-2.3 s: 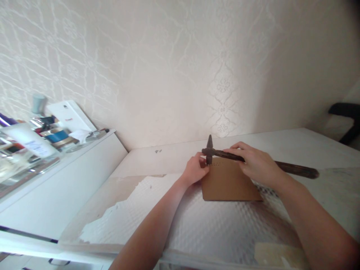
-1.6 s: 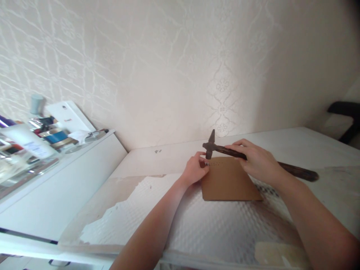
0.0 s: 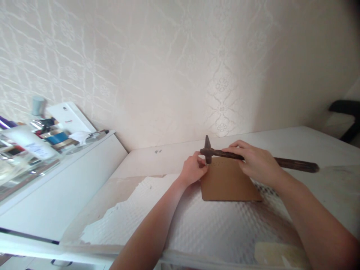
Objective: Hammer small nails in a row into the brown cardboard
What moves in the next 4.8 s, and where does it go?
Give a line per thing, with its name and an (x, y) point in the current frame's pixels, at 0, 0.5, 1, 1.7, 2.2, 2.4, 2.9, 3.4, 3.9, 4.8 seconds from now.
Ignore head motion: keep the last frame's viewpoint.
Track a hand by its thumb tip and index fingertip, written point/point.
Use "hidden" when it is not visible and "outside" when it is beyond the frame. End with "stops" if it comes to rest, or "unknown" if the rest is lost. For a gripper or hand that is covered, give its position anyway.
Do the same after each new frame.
hammer with dark wooden handle: (246, 158) (243, 159) (246, 156) (247, 159) (248, 157) (246, 158) (246, 159) (248, 160) (259, 158) (261, 162)
left hand: (205, 168)/(205, 157) (204, 167)/(204, 158) (204, 168)/(206, 157) (205, 168)/(206, 158) (205, 168)/(207, 157) (205, 168)/(207, 157) (205, 168)/(207, 157) (205, 169)/(208, 157) (204, 168)/(207, 157) (189, 158)/(192, 156)
right hand: (242, 157)/(222, 151) (239, 158)/(218, 151) (241, 157)/(222, 149) (242, 157)/(222, 152) (242, 158)/(223, 151) (242, 158)/(222, 152) (242, 159)/(223, 152) (241, 159)/(224, 152) (249, 153)/(245, 141) (220, 163)/(218, 155)

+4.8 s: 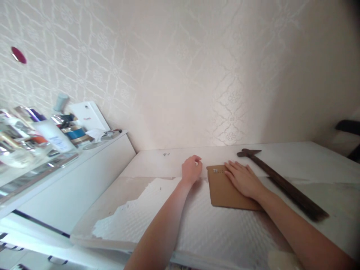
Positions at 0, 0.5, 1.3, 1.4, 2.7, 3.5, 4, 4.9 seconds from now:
hammer with dark wooden handle: (270, 172) (270, 172) (270, 172) (270, 172) (275, 173) (271, 163) (255, 165) (255, 166)
left hand: (199, 162)/(201, 161) (176, 155)/(178, 154) (177, 150)/(177, 151) (191, 151)/(192, 149) (217, 169)/(220, 169) (215, 168)/(217, 167) (214, 167)/(215, 165) (214, 167)/(215, 164)
right hand: (229, 170)/(227, 162) (226, 172)/(224, 166) (226, 171)/(223, 165) (225, 170)/(223, 165) (244, 162)/(239, 159) (260, 159)/(257, 147) (249, 165)/(232, 156) (250, 165)/(233, 157)

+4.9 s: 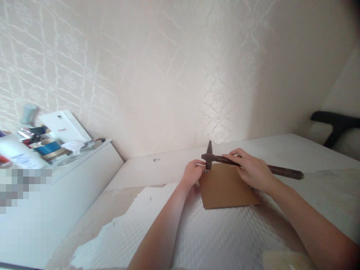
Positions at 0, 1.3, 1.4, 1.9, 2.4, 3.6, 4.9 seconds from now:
hammer with dark wooden handle: (244, 164) (244, 165) (243, 164) (243, 165) (244, 165) (244, 164) (269, 169)
left hand: (205, 168)/(206, 166) (205, 168)/(206, 166) (205, 169)/(206, 166) (204, 168)/(206, 166) (206, 168)/(206, 166) (206, 169)/(206, 166) (186, 160)/(190, 158)
right hand: (239, 164)/(223, 157) (236, 164)/(222, 157) (236, 164)/(222, 157) (236, 165)/(222, 158) (236, 164)/(222, 156) (236, 164)/(224, 156) (217, 171)/(213, 165)

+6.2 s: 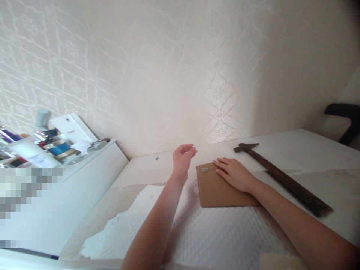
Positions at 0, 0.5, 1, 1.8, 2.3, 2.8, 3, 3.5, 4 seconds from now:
hammer with dark wooden handle: (272, 169) (272, 169) (272, 169) (271, 168) (271, 167) (265, 158) (262, 162) (257, 179) (248, 161)
small metal nail: hidden (215, 163) (216, 163) hidden hidden hidden (208, 169) stops
left hand: (195, 149)/(193, 147) (214, 164)/(212, 159) (217, 162)/(216, 160) (210, 166)/(210, 163) (210, 167)/(210, 163) (211, 167)/(209, 163) (209, 166)/(209, 163) (206, 167)/(209, 164) (204, 167)/(208, 164)
right hand: (217, 170)/(213, 163) (218, 164)/(216, 166) (219, 164)/(217, 167) (250, 157)/(251, 153) (257, 161)/(260, 154) (257, 153)/(252, 148) (254, 150)/(247, 148) (245, 164)/(243, 164) (242, 163)/(237, 161)

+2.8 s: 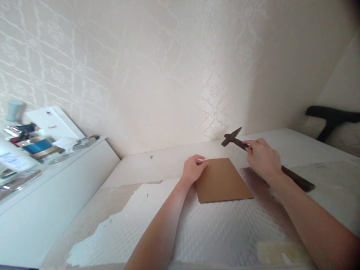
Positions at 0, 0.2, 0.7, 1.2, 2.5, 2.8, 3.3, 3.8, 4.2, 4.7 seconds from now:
hammer with dark wooden handle: (258, 154) (255, 158) (251, 174) (244, 157) (242, 160) stops
right hand: (250, 149)/(246, 145) (248, 147)/(241, 145) (239, 160)/(237, 160) (237, 158)/(232, 157) (232, 157)/(229, 158) stops

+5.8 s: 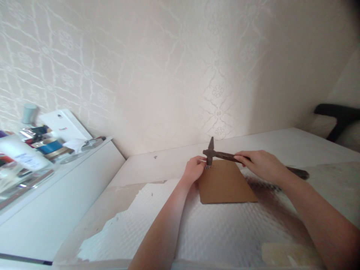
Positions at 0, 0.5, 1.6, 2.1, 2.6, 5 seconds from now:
hammer with dark wooden handle: (246, 160) (267, 155) (263, 159) stops
left hand: (203, 164)/(208, 162) (203, 164)/(207, 160) (185, 156)/(188, 154) (149, 156)/(150, 156) (155, 157)/(154, 157) unknown
right hand: (238, 157)/(235, 159) (254, 147)/(258, 149) (251, 156)/(254, 154) (228, 159)/(225, 156) (226, 162)/(223, 160) (259, 198)/(252, 192)

